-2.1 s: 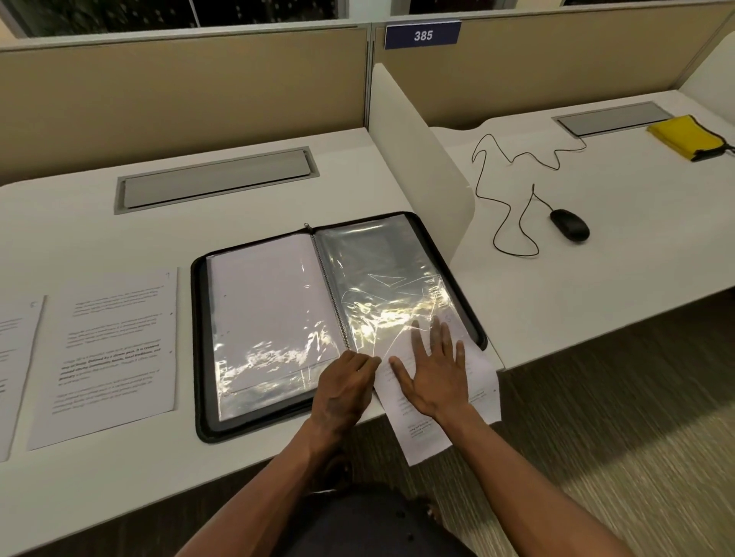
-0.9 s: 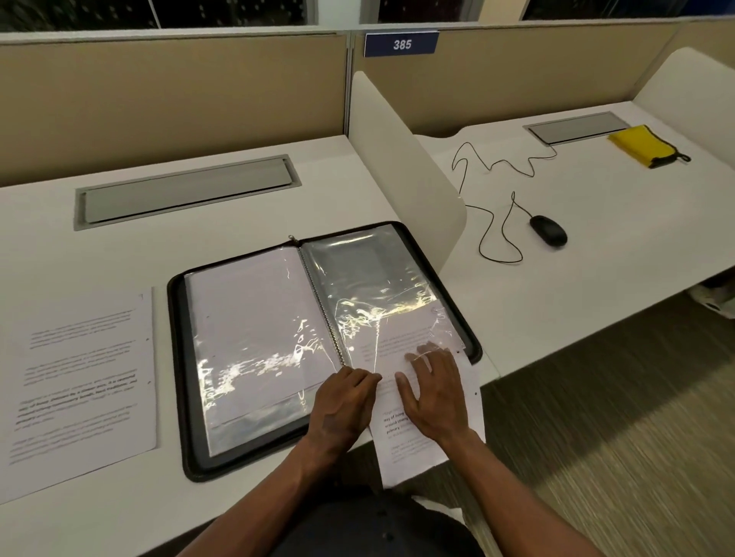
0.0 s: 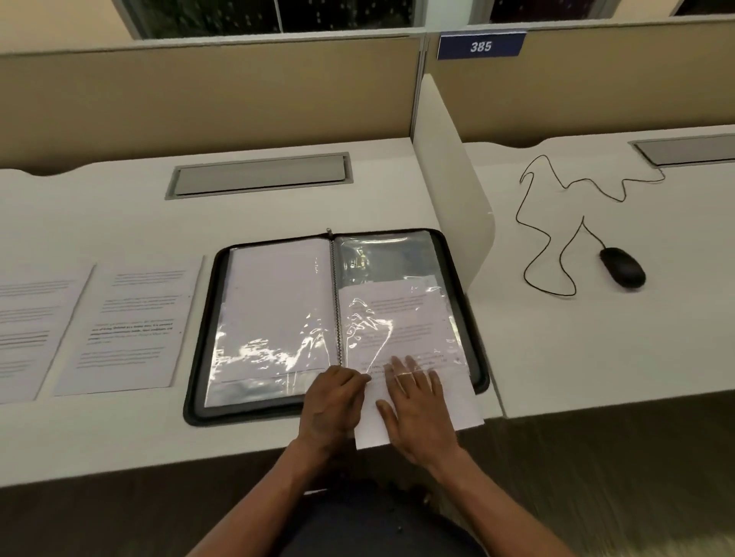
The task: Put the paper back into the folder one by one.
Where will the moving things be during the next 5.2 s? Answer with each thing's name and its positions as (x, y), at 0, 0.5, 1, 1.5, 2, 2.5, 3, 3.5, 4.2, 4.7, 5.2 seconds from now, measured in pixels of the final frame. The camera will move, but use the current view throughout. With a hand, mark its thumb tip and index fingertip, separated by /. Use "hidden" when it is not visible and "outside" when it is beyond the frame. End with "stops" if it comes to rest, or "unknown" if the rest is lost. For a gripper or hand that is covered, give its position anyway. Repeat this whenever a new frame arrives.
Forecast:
printed paper sheet: (405, 353) (392, 339) (389, 335) (394, 319) (400, 302) (403, 299) (405, 289) (406, 297) (315, 281) (323, 286) (323, 286)
clear plastic folder sleeve: (397, 301) (389, 301) (388, 302) (397, 304) (401, 302) (405, 299) (408, 297) (409, 307) (316, 292) stops
left hand: (364, 386)/(365, 379) (382, 380)/(378, 375) (410, 378)/(405, 374) (404, 367)/(402, 370) (399, 367)/(399, 375) (393, 365)/(396, 365) (383, 365)/(387, 360) (377, 359)/(383, 352) (231, 305)/(238, 303) (187, 339)/(193, 330) outside
right hand: (381, 396)/(388, 367) (461, 411)/(475, 400) (441, 408)/(446, 394) (425, 385)/(429, 370) (415, 365)/(412, 360) (406, 343)/(401, 344) (390, 340)/(385, 340) (441, 327)/(441, 335) (233, 344)/(234, 333) (202, 354)/(217, 350) (10, 318)/(26, 301)

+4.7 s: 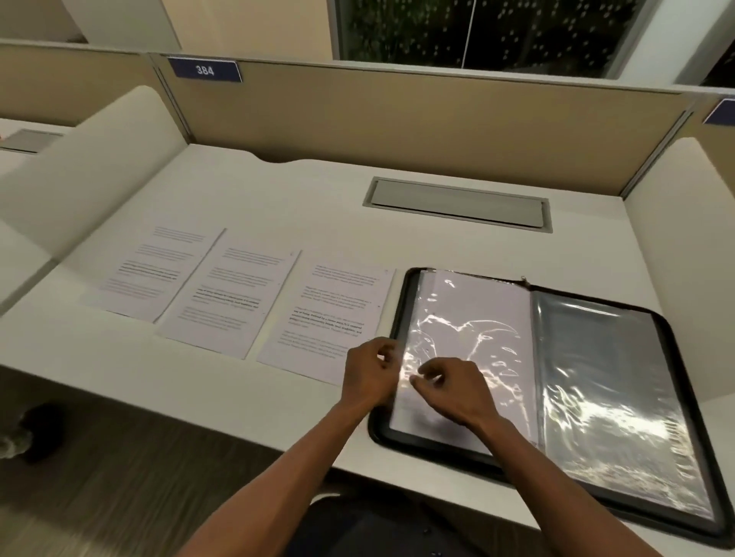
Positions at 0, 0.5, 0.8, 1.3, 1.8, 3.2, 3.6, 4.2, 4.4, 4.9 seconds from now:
printed paper sheet: (155, 270) (155, 270) (155, 270) (157, 264) (137, 244) (475, 414) (560, 484) (581, 472) (596, 481) (684, 539)
left hand: (394, 354)/(399, 347) (217, 283)/(215, 275) (152, 271)/(131, 264) (149, 262)/(102, 250) (125, 236)/(120, 231) (438, 404)/(436, 383) (524, 473)/(510, 445) (547, 446)/(535, 422) (556, 439)/(570, 444) (606, 488)/(607, 470)
right hand: (410, 376)/(416, 374) (255, 284)/(265, 272) (204, 265)/(225, 238) (178, 252)/(209, 246) (170, 247)/(197, 250) (516, 436)/(520, 423) (625, 535)/(612, 517) (622, 556)/(612, 538) outside/(615, 544) outside

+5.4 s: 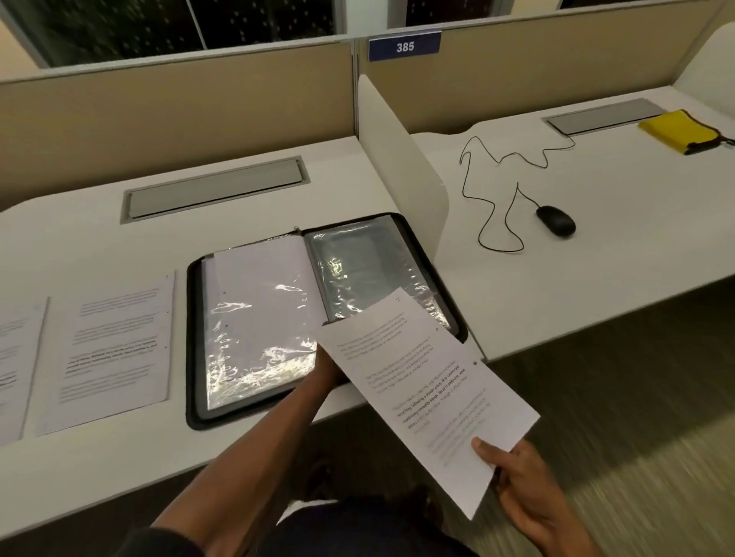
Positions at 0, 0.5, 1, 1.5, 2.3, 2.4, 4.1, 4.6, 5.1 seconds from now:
printed paper sheet: (425, 394) (459, 419) (464, 443) (477, 443) (472, 422) (470, 419) (441, 419) (443, 403) (444, 407)
left hand: (356, 339)/(352, 345) (373, 339)/(376, 332) (377, 344)/(387, 335) (392, 343)/(385, 336) (393, 349)/(395, 338) (394, 351)/(396, 339) (401, 352)/(404, 322) (412, 380)/(398, 360) (414, 391)/(401, 354)
right hand: (472, 446)/(472, 420) (513, 461)/(507, 438) (525, 496)/(511, 457) (530, 481)/(531, 457) (534, 458)/(528, 441) (534, 456)/(528, 441) (487, 453)/(487, 440) (416, 498)/(431, 475) (518, 424)/(550, 450)

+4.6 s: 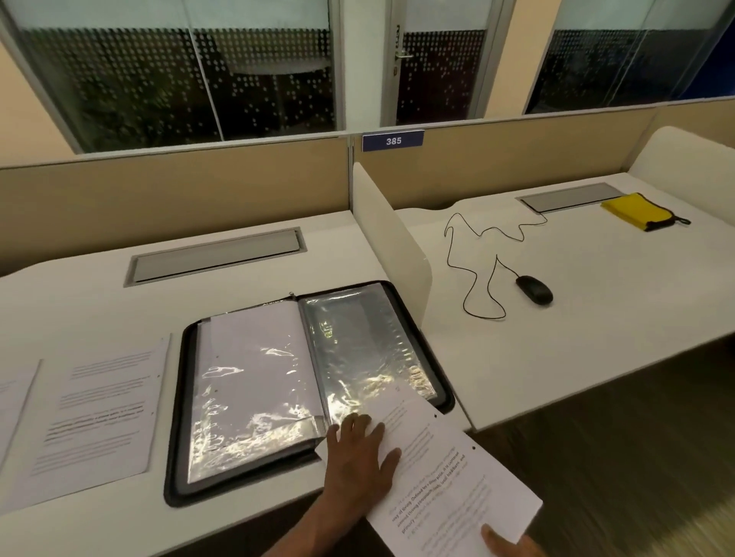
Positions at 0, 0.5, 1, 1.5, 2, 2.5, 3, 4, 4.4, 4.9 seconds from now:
printed paper sheet: (431, 477) (433, 482) (416, 444) (408, 452) (400, 449) (398, 433) (389, 417) (387, 404) (382, 390) (382, 387)
left hand: (399, 451)/(385, 428) (401, 463)/(389, 422) (398, 464)/(384, 425) (396, 466)/(385, 427) (395, 460)/(376, 429) (389, 429)/(365, 420) (389, 433)/(366, 423) (399, 435)/(374, 397) (388, 429)/(374, 395) (397, 435)/(376, 396)
right hand: outside (505, 501)/(538, 530) (407, 446)/(391, 420) (407, 445)/(407, 426) (401, 439)/(394, 410) (395, 429)/(393, 409) (394, 427)/(390, 411) (390, 446)/(383, 418) (385, 429)/(380, 405) (384, 427)/(383, 402)

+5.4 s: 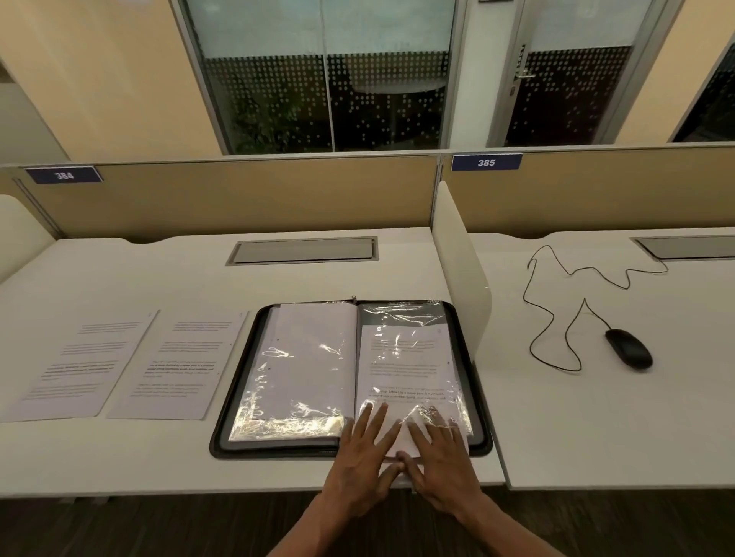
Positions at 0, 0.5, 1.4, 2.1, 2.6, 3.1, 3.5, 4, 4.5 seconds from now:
printed paper sheet: (410, 387) (408, 366) (397, 357) (383, 357) (315, 343) (304, 352) stops
clear plastic folder sleeve: (410, 364) (410, 364) (410, 364) (390, 366) (316, 354) (301, 362) stops
left hand: (403, 460)/(398, 417) (399, 463)/(396, 420) (384, 467)/(386, 439) (367, 440)/(354, 400) (291, 393)/(262, 370) (298, 425)/(280, 397) (323, 444)/(311, 415) (317, 438)/(309, 408) (214, 375)/(207, 360)
right hand: (401, 452)/(410, 427) (395, 437)/(403, 395) (390, 450)/(401, 411) (397, 371)/(412, 353) (326, 368)/(332, 352) (370, 451)/(384, 414) (371, 453)/(384, 415) (369, 453)/(382, 419) (234, 375)/(251, 356)

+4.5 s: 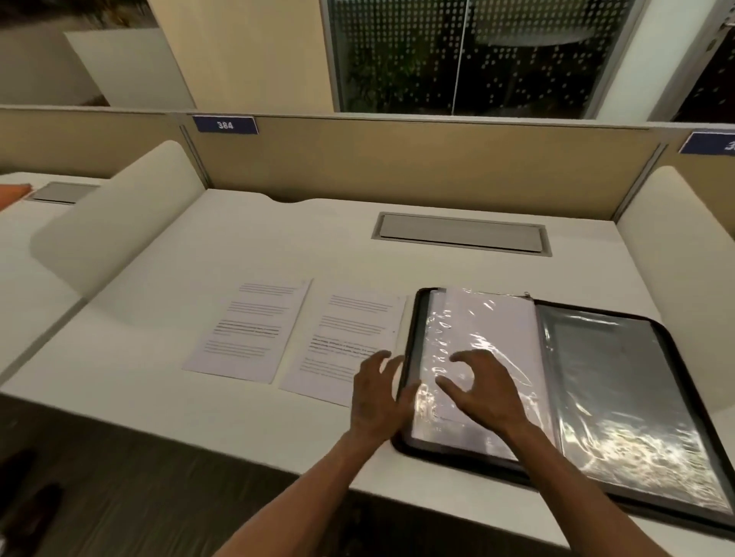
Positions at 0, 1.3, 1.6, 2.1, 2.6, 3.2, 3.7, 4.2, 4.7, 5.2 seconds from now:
printed paper sheet: (249, 327) (239, 317) (249, 290) (395, 347) (594, 480) (679, 535) outside outside outside outside
left hand: (403, 375)/(388, 354) (210, 328)/(174, 322) (226, 312)/(197, 306) (386, 378)/(348, 350) (579, 528)/(526, 470) (613, 517)/(571, 489) (600, 491)/(591, 484) (609, 480)/(601, 475) (607, 489)/(606, 502) (610, 477)/(604, 475)
right hand: (428, 380)/(440, 360) (254, 351)/(267, 328) (299, 303)/(301, 323) (454, 348)/(442, 350) outside/(672, 520) outside outside outside outside outside

